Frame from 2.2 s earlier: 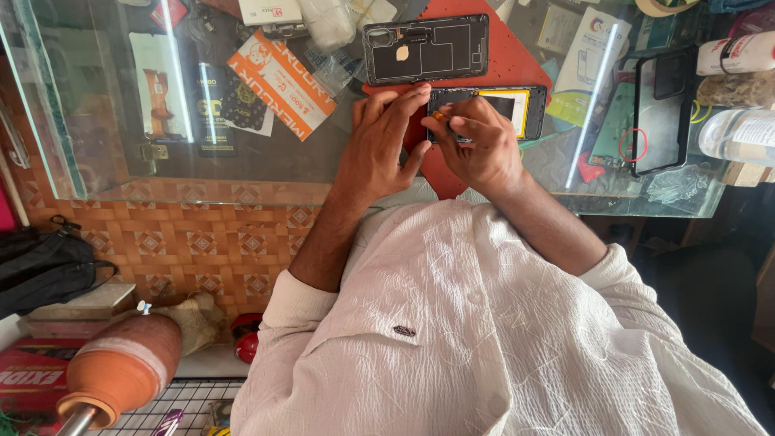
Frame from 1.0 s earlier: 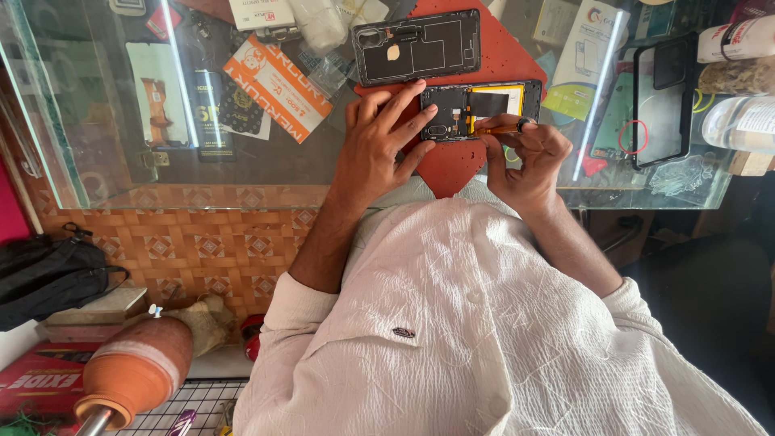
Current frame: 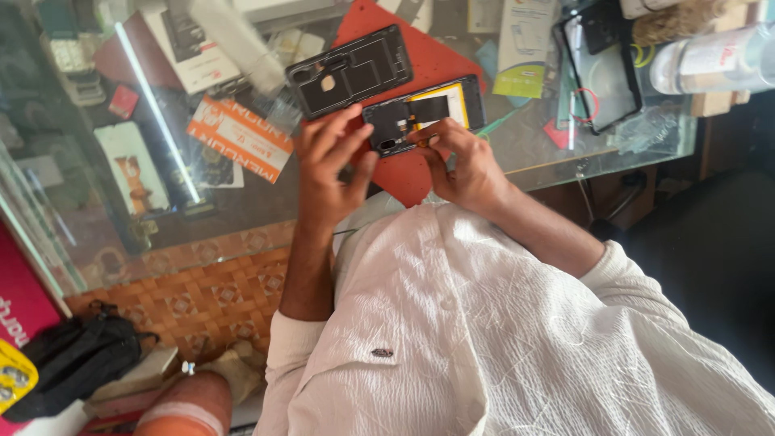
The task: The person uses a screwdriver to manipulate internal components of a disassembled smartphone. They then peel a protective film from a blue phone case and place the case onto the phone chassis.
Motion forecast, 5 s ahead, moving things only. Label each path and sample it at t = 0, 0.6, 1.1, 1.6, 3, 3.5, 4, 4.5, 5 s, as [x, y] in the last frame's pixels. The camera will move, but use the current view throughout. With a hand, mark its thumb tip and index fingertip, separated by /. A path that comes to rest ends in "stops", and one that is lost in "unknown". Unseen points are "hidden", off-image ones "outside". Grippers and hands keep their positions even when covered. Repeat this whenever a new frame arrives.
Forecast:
black phone back cover: [349, 73] [339, 71] [332, 57] [328, 129] [362, 148] [366, 122] [361, 130] [350, 129] [372, 135]
orange precision screwdriver: [424, 139] [422, 126] [526, 59] [509, 70] stops
light blue plastic piece: [488, 58] [488, 58] [488, 58] [488, 58] [517, 166] [543, 186] [526, 150] [506, 106] [506, 106]
left hand: [373, 153]/[369, 128] [348, 100]/[277, 65] [307, 87]/[282, 69] [293, 93]/[289, 78] [356, 120]/[357, 96] [349, 113]/[359, 77] [318, 129]/[349, 67] [304, 141]/[350, 75] [348, 157]/[381, 87]
right hand: [423, 148]/[434, 145] [419, 141]/[434, 120] [525, 78]/[545, 15] [534, 214]/[531, 206] [519, 158]/[513, 164] [539, 188]/[541, 185] [498, 119]/[510, 82] [507, 228]/[500, 200] [424, 176]/[428, 162]

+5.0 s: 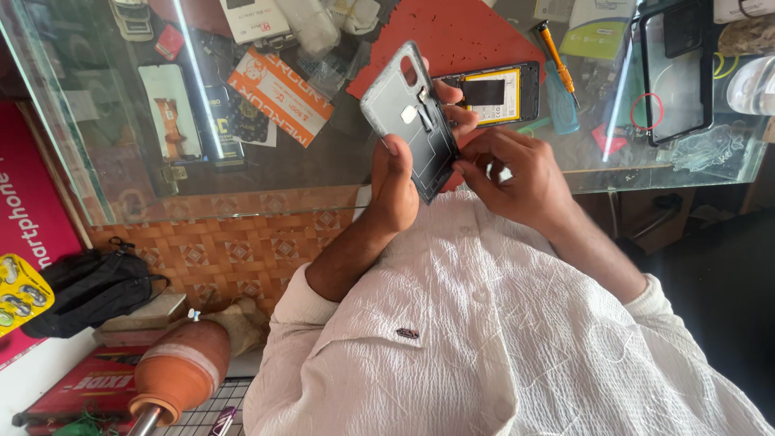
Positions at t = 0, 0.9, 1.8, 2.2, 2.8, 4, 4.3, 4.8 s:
black phone back cover: [412, 124] [401, 120] [400, 128] [392, 127] [383, 125] [390, 97] [394, 99] [403, 107]
left hand: [387, 145]/[425, 74] [424, 128]/[410, 67] [412, 123]/[408, 77] [400, 119]/[397, 76] [395, 116]/[386, 73] [443, 123]/[443, 99] [441, 124]/[439, 99] [445, 125]/[446, 98]
right hand: [460, 168]/[465, 155] [454, 164]/[457, 149] [448, 154]/[457, 140] [454, 154]/[466, 144] [468, 159]/[466, 151] [481, 124]/[487, 124] [466, 131]/[483, 108] [474, 128]/[493, 101]

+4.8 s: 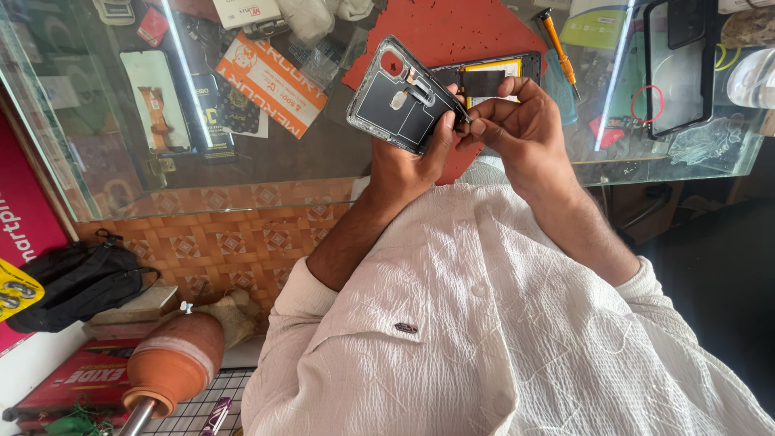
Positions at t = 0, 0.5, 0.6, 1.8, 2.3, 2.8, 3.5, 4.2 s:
black phone back cover: [406, 98] [376, 77] [381, 79] [435, 101] [440, 101] [450, 102] [417, 101] [444, 102]
left hand: [449, 118]/[450, 90] [429, 105]/[426, 77] [430, 110]/[428, 77] [451, 152]/[449, 137] [446, 150]/[448, 138] [449, 148]/[452, 129] [437, 146]/[436, 145] [449, 155]/[450, 136]
right hand: [478, 121]/[498, 93] [504, 117]/[500, 87] [498, 113]/[498, 88] [467, 138]/[469, 130] [461, 148]/[462, 137] [468, 145]/[469, 138] [478, 136]/[465, 128] [469, 143]/[474, 137]

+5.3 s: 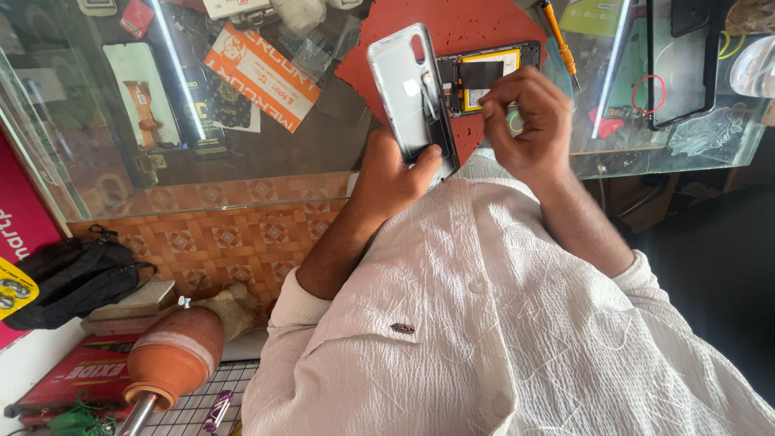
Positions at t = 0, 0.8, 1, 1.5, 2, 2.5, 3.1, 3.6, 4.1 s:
black phone back cover: [414, 103] [438, 105] [447, 106] [424, 97] [448, 100] [430, 102] [425, 116] [439, 108] [433, 118]
left hand: [435, 151]/[434, 149] [448, 152]/[445, 130] [448, 156]/[448, 131] [439, 148]/[439, 149] [451, 151]/[450, 132] [442, 147]/[440, 143] [437, 161]/[440, 167] [451, 157]/[448, 137] [442, 160]/[435, 164]
right hand: [495, 100]/[495, 104] [461, 134]/[466, 127] [460, 141]/[471, 130] [470, 135]/[468, 127] [462, 150]/[466, 135] [464, 126]/[471, 119] [498, 99]/[502, 102] [463, 138]/[472, 129] [501, 100]/[511, 98]

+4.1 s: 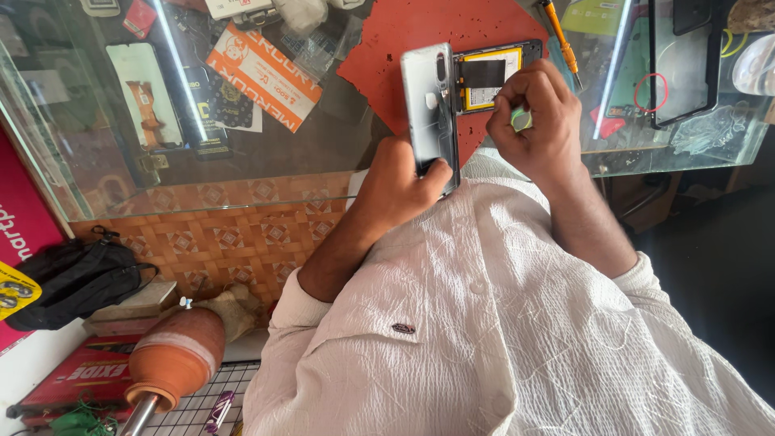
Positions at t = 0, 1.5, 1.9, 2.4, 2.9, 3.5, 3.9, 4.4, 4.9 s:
black phone back cover: [431, 117] [432, 113] [418, 111] [423, 114] [435, 119] [437, 123] [453, 127] [448, 146] [460, 156]
left hand: [441, 160]/[433, 164] [453, 148]/[464, 137] [435, 147]/[447, 127] [434, 149]/[454, 124] [440, 154]/[459, 114] [435, 160]/[449, 107] [441, 170]/[461, 103] [440, 179]/[436, 109] [446, 190]/[465, 108]
right hand: [500, 99]/[509, 96] [488, 109]/[482, 102] [469, 120]/[470, 109] [531, 90]/[532, 90] [534, 79]/[542, 67] [595, 51]/outside [490, 111]/[508, 93] [454, 134]/[445, 118] [469, 117]/[482, 105]

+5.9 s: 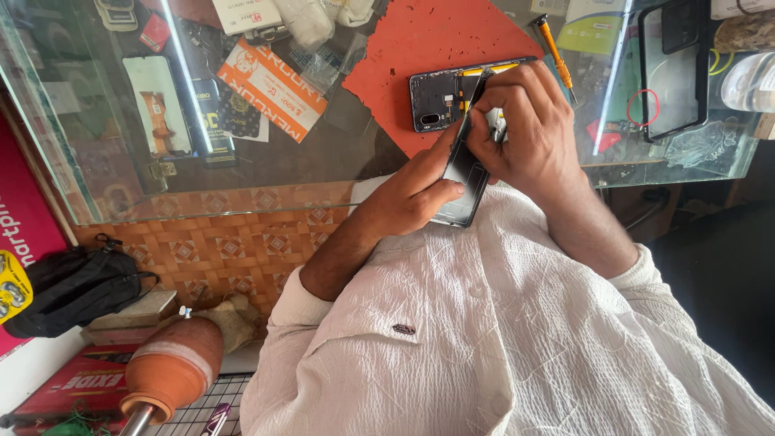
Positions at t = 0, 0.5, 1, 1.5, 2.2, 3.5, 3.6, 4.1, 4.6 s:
black phone back cover: [467, 155] [476, 155] [469, 162] [470, 159] [479, 157] [480, 159] [479, 159] [482, 158] [484, 151]
left hand: [458, 188]/[468, 113] [457, 197]/[482, 125] [463, 197]/[460, 124] [462, 194]/[461, 125] [458, 200]/[487, 129] [463, 199]/[488, 128] [462, 197]/[488, 129] [461, 201]/[492, 136] [454, 135]/[491, 102]
right hand: [478, 110]/[492, 106] [499, 116]/[509, 103] [472, 129]/[481, 119] [479, 117]/[494, 107] [499, 103]/[509, 92] [514, 82]/[527, 81] [522, 79]/[531, 79] [584, 56]/[576, 51] [497, 98]/[508, 95]

